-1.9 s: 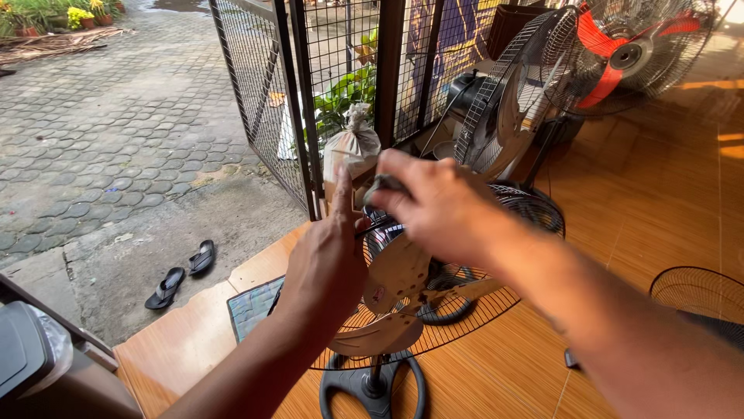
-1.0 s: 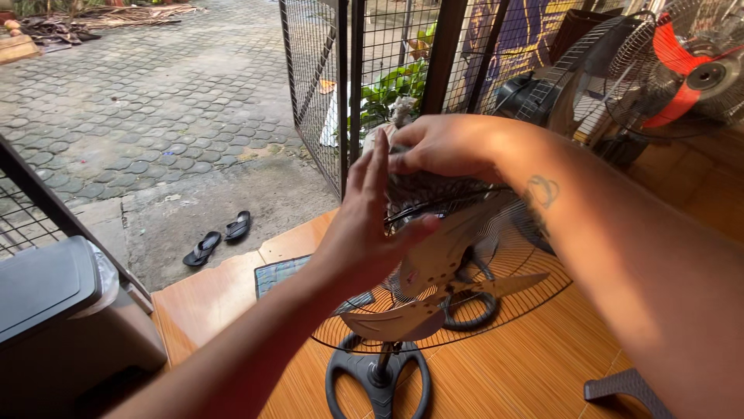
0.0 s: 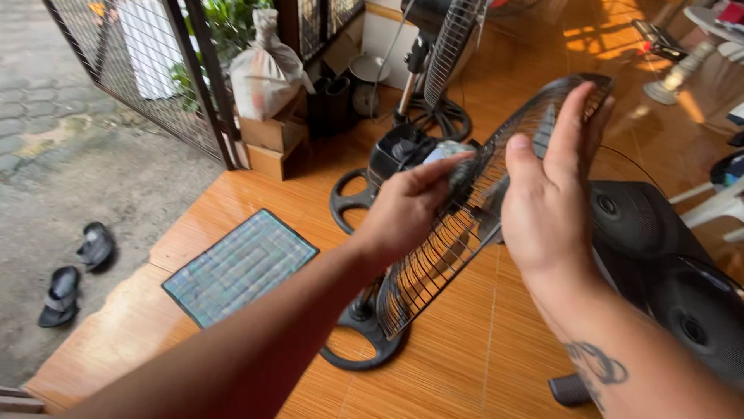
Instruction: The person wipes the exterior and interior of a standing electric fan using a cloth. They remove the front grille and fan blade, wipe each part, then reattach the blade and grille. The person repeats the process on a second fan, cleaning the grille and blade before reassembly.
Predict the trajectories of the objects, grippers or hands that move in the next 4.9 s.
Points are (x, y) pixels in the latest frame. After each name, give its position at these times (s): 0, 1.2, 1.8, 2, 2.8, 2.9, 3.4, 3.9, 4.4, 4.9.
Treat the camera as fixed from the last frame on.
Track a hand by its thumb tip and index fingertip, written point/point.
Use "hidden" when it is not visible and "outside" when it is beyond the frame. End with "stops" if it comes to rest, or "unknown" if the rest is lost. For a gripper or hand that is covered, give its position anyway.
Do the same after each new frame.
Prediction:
gray cleaning cloth: (453, 165) (425, 230) (427, 127) (459, 148) (400, 206) (390, 219) (370, 195) (394, 145) (383, 145) (397, 200)
black standing fan with three-spoke base: (453, 204) (416, 191) (411, 194) (415, 193) (411, 187) (408, 183) (369, 173) (411, 190) (423, 193) (439, 198)
left hand: (453, 181)/(477, 155) (425, 233)/(424, 236) (420, 124)/(415, 126) (464, 137)/(464, 148) (384, 226)/(386, 224) (379, 225)/(385, 220) (363, 194)/(361, 180) (393, 142)/(392, 134) (385, 163)/(378, 136) (395, 204)/(395, 211)
right hand: (516, 138)/(587, 83) (510, 167)/(587, 129) (500, 161)/(579, 121) (486, 169)/(566, 125) (490, 156)/(562, 109) (491, 165)/(562, 119) (445, 150)/(456, 95) (359, 130)/(357, 122) (385, 126)/(388, 117) (508, 164)/(503, 162)

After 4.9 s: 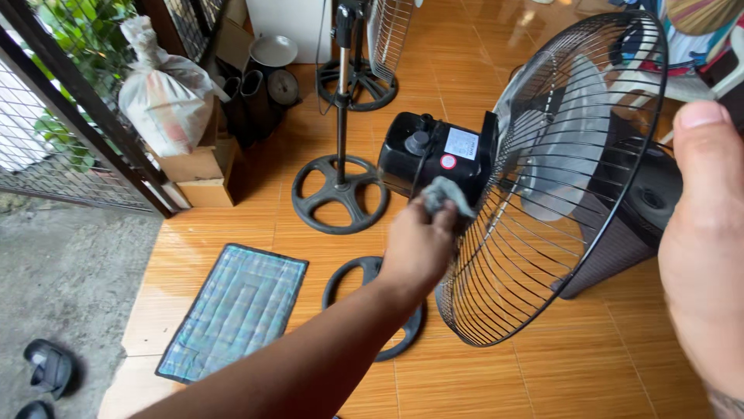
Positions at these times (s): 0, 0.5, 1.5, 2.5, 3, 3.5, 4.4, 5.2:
gray cleaning cloth: (445, 198) (433, 222) (438, 244) (475, 212) (445, 224) (484, 277) (416, 295) (421, 243)
black standing fan with three-spoke base: (494, 180) (490, 183) (484, 168) (483, 173) (483, 172) (486, 181) (485, 181) (498, 170)
left hand: (449, 204)/(442, 209) (438, 227)/(433, 242) (486, 291)/(476, 255) (468, 240)/(473, 188) (427, 244)/(435, 215) (474, 286)/(460, 267) (427, 293)/(421, 296) (434, 248)/(438, 258)
right hand: (677, 133)/(647, 131) (611, 192)/(625, 139) (543, 234)/(471, 211) (537, 238)/(441, 223) (543, 231)/(451, 211) (566, 241)/(469, 223) (513, 252)/(434, 262) (483, 250)/(438, 258)

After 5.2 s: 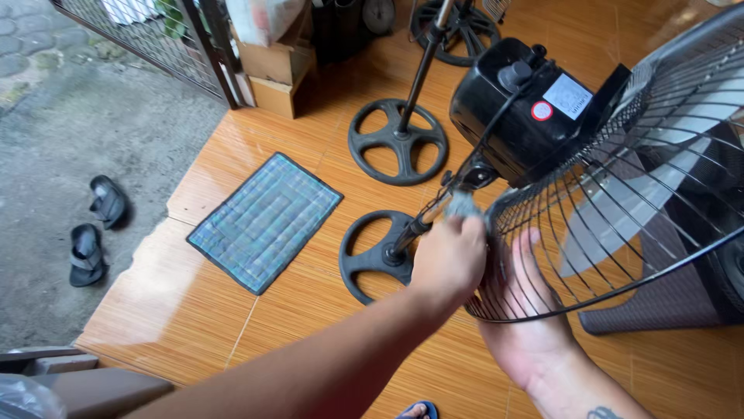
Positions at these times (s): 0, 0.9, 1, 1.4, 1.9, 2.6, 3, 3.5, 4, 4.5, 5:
gray cleaning cloth: (463, 207) (490, 264) (482, 243) (448, 222) (492, 213) (638, 127) outside outside outside outside outside
black standing fan with three-spoke base: (587, 157) (494, 106) (483, 124) (515, 100) (522, 97) (497, 122) (497, 122) (474, 97) (507, 124) (496, 142) (528, 156)
left hand: (475, 216)/(475, 231) (453, 293)/(408, 258) (445, 270)/(392, 243) (442, 251)/(442, 245) (459, 248)/(454, 236) (582, 235)/(570, 240) outside outside outside outside outside
right hand: (532, 237)/(476, 229) (520, 260)/(501, 253) (510, 232)/(495, 229) (463, 205)/(457, 205) (490, 194)/(480, 194) (662, 118)/(640, 105) outside outside outside outside outside

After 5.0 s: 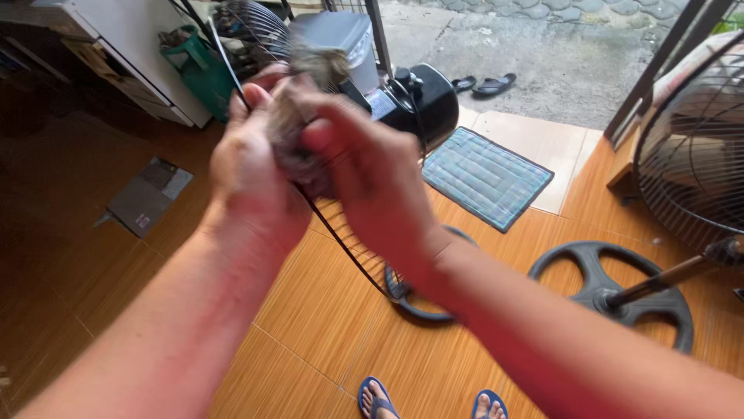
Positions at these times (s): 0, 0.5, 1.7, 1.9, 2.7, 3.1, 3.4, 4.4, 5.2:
gray cleaning cloth: (305, 111) (416, 182) (265, 109) (438, 130) (408, 210) (393, 186) (382, 153) (413, 89) (387, 110)
black standing fan with three-spoke base: (343, 145) (349, 150) (370, 142) (365, 136) (355, 147) (342, 152) (340, 158) (364, 164) (357, 164)
left hand: (267, 74)/(277, 58) (247, 84)/(284, 67) (264, 70)/(288, 67) (303, 93)/(285, 88) (346, 224)/(380, 218) (341, 232)/(372, 228) (331, 235)/(362, 233) (333, 249)/(364, 249) (331, 244)/(364, 247)
right hand: (349, 139)/(330, 108) (443, 162)/(434, 167) (325, 129)/(326, 129) (419, 143)/(420, 149) (396, 185)/(387, 198) (394, 186)/(383, 186) (393, 167)/(380, 152) (419, 52)/(415, 56) (399, 103)/(380, 92)

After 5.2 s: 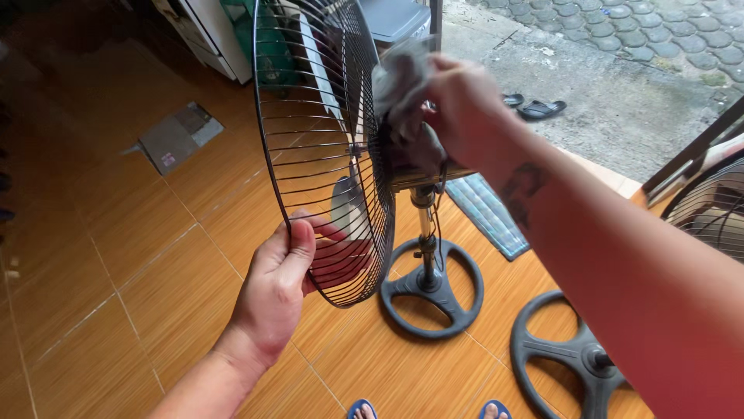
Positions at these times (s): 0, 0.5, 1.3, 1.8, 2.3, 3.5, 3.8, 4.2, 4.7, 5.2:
gray cleaning cloth: (405, 99) (400, 126) (423, 128) (343, 217) (414, 216) (393, 211) (394, 223) (404, 222) (430, 220) (398, 272)
black standing fan with three-spoke base: (372, 151) (379, 149) (379, 148) (374, 143) (376, 137) (374, 126) (375, 124) (384, 141) (410, 154) (386, 155)
left hand: (303, 222)/(339, 234) (306, 218)/(338, 233) (300, 214)/(334, 224) (304, 204)/(339, 184) (316, 225)/(342, 202) (355, 240)/(387, 224) (365, 234)/(391, 224) (375, 235)/(401, 219) (404, 260)/(419, 224) (373, 262)/(413, 234)
right hand: (419, 94)/(401, 78) (403, 132)/(387, 119) (423, 122)/(421, 130) (349, 250)/(359, 201) (424, 188)/(403, 197) (383, 192)/(368, 198) (371, 209)/(360, 221) (403, 190)/(393, 184) (431, 226)/(427, 201) (403, 275)/(416, 230)

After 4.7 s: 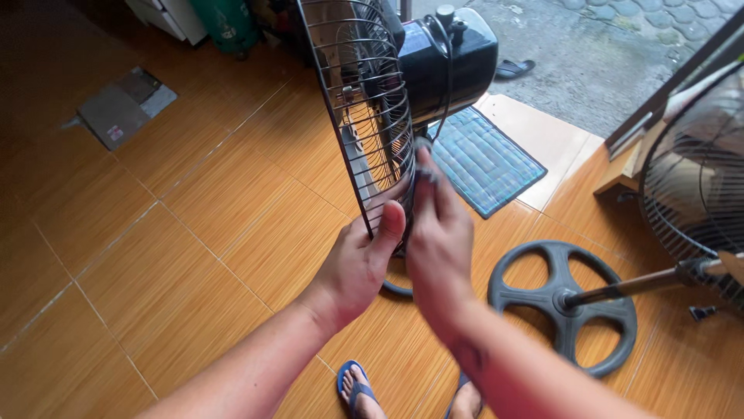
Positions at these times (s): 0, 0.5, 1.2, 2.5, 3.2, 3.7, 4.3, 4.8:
gray cleaning cloth: (421, 163) (391, 222) (387, 201) (415, 244) (214, 149) outside hidden outside
black standing fan with three-spoke base: (393, 91) (367, 93) (360, 88) (405, 94) (386, 80) stops
black standing fan with four-spoke base: (703, 186) (703, 186) (703, 186) (703, 186) (703, 186) (703, 186) outside outside
left hand: (399, 206)/(409, 170) (365, 209)/(403, 181) (348, 210)/(395, 188) (401, 226)/(413, 221) (168, 114)/(189, 111) (650, 223)/outside outside outside
right hand: (423, 169)/(416, 143) (397, 225)/(407, 174) (397, 188)/(382, 195) (422, 254)/(420, 249) (360, 311)/(395, 288) outside/(665, 322) unknown

